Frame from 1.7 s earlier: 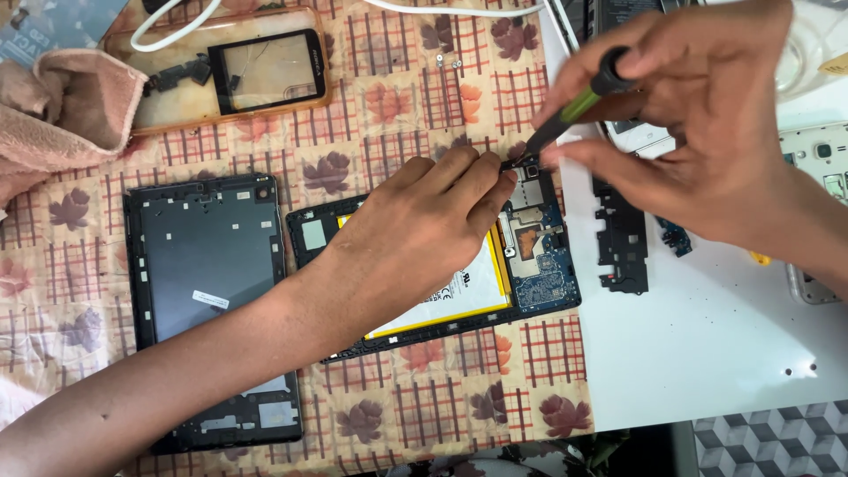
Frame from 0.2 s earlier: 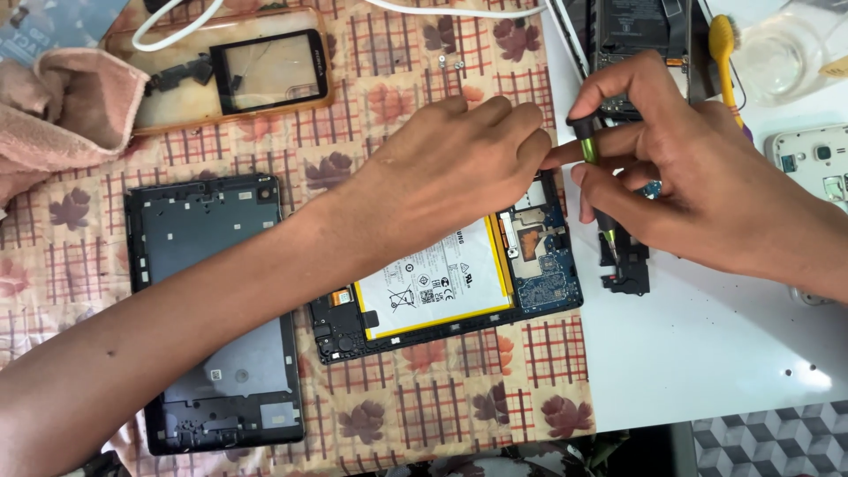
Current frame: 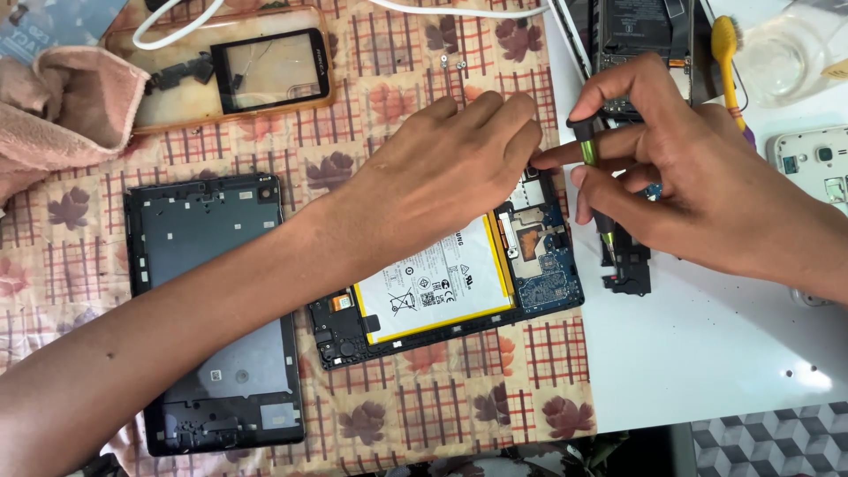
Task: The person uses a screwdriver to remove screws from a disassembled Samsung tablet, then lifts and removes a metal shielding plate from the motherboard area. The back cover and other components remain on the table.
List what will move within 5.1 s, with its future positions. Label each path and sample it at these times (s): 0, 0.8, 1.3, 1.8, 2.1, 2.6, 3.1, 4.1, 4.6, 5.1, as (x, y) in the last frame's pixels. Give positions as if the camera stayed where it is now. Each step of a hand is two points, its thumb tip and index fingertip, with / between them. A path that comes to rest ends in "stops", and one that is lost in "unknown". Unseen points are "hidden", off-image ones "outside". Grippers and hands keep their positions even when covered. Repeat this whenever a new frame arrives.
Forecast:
green and black precision screwdriver: (599, 192) (597, 195) (592, 198) (591, 198) (591, 199) (591, 199) (600, 160) (609, 135) (591, 128) (533, 128)
left hand: (487, 155)/(498, 132) (485, 156)/(495, 161) (461, 155)/(483, 170) (496, 162)/(497, 165) (482, 134)/(498, 133) (442, 47)/(426, 47) (404, 177)/(431, 161) (487, 331)/(489, 208) (491, 330)/(492, 208) (485, 357)/(500, 201)
right hand: (593, 178)/(590, 118) (589, 185)/(589, 125) (580, 189)/(583, 124) (579, 188)/(583, 126) (578, 193)/(581, 130) (580, 193)/(583, 132) (577, 181)/(606, 90) (571, 166)/(643, 73) (562, 156)/(629, 73) (534, 158)/(578, 80)

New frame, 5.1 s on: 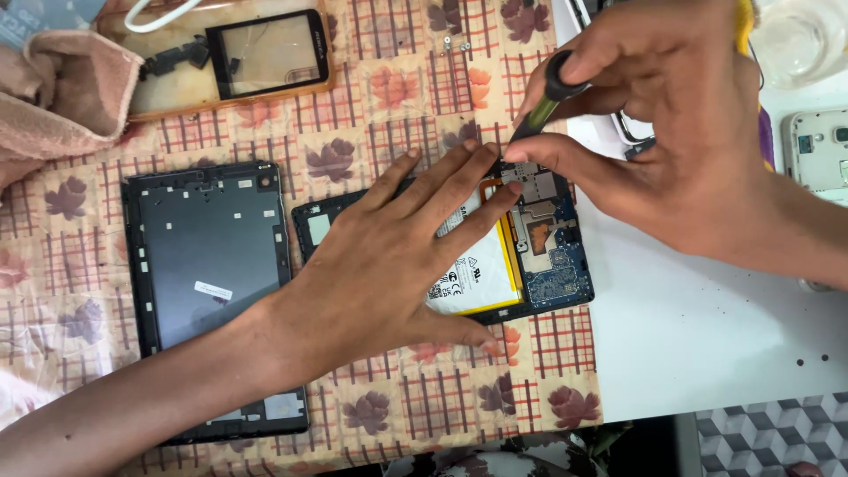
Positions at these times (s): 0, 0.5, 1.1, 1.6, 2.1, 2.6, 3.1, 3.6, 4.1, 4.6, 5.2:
green and black precision screwdriver: (541, 111) (516, 79) (526, 110) (498, 122) (541, 121) (556, 99) (549, 97) (556, 105) (558, 96) (571, 105) (571, 97)
left hand: (490, 346)/(505, 189) (483, 349)/(496, 186) (488, 343)/(487, 176) (489, 343)/(486, 181) (497, 341)/(508, 188) (501, 337)/(507, 187) (502, 312)/(506, 191) (506, 309)/(506, 189) stops
right hand: (540, 143)/(588, 60) (517, 128)/(551, 24) (530, 143)/(579, 53) (477, 154)/(514, 53) (526, 150)/(604, 70) (544, 131)/(603, 27) (559, 145)/(592, 36) (542, 151)/(603, 55) (555, 133)/(617, 38) (569, 138)/(620, 51) (565, 128)/(629, 39)

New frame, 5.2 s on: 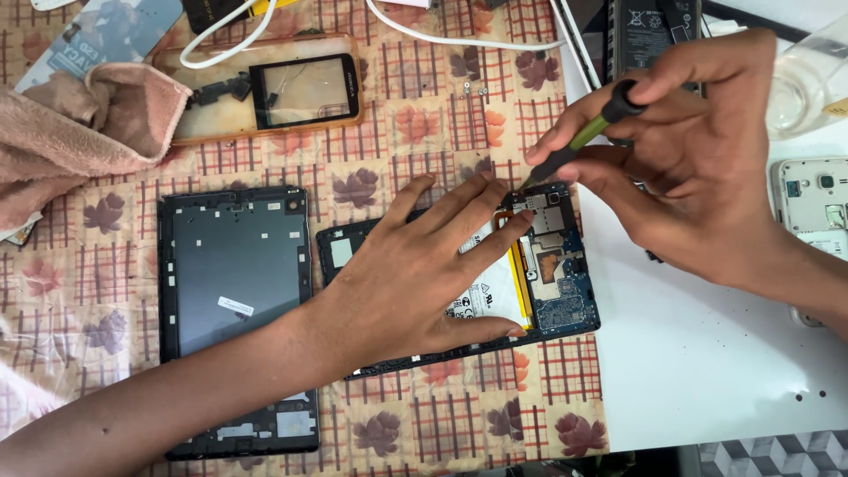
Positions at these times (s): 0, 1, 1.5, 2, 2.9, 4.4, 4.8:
green and black precision screwdriver: (579, 140) (578, 202) (576, 203) (579, 199) (578, 189) (588, 149) (591, 146)
left hand: (515, 332)/(518, 223) (481, 198)/(488, 200) (491, 210)/(501, 214) (500, 200)/(506, 191) (505, 170)/(513, 182) (484, 257)/(512, 216) (485, 259)/(512, 219)
right hand: (572, 167)/(633, 93) (570, 204)/(575, 126) (577, 214)/(574, 126) (576, 200)/(573, 122) (574, 192)/(574, 94) (572, 179)/(658, 114) (573, 178)/(659, 108)

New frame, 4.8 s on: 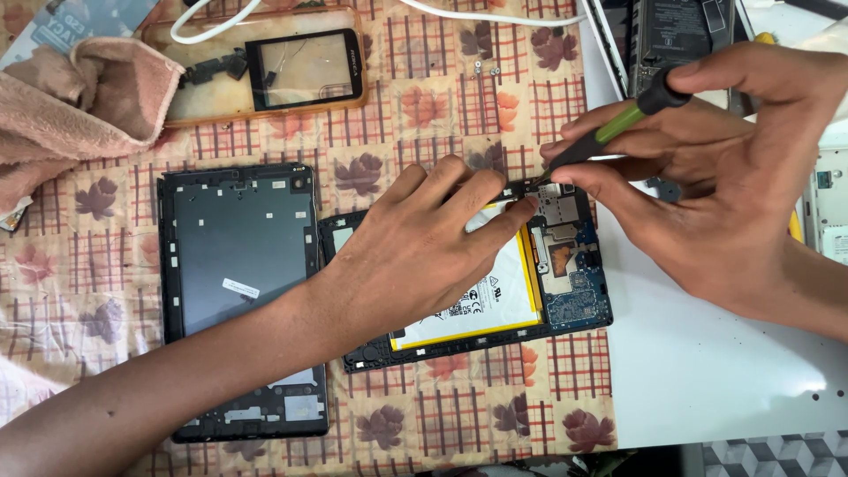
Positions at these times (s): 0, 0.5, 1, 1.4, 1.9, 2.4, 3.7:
green and black precision screwdriver: (610, 131) (607, 130) (590, 142) (594, 129) (607, 128) (567, 176) (582, 201)
left hand: (492, 249)/(521, 207) (492, 249)/(522, 207) (490, 249)/(522, 206) (488, 248)/(521, 205) (490, 246)/(517, 210) (488, 212)/(515, 184) (455, 161)/(497, 140)
right hand: (587, 165)/(688, 91) (588, 173)/(683, 93) (592, 168)/(633, 95) (591, 162)/(634, 84) (602, 150)/(665, 87) (570, 204)/(571, 127) (579, 188)/(593, 116)

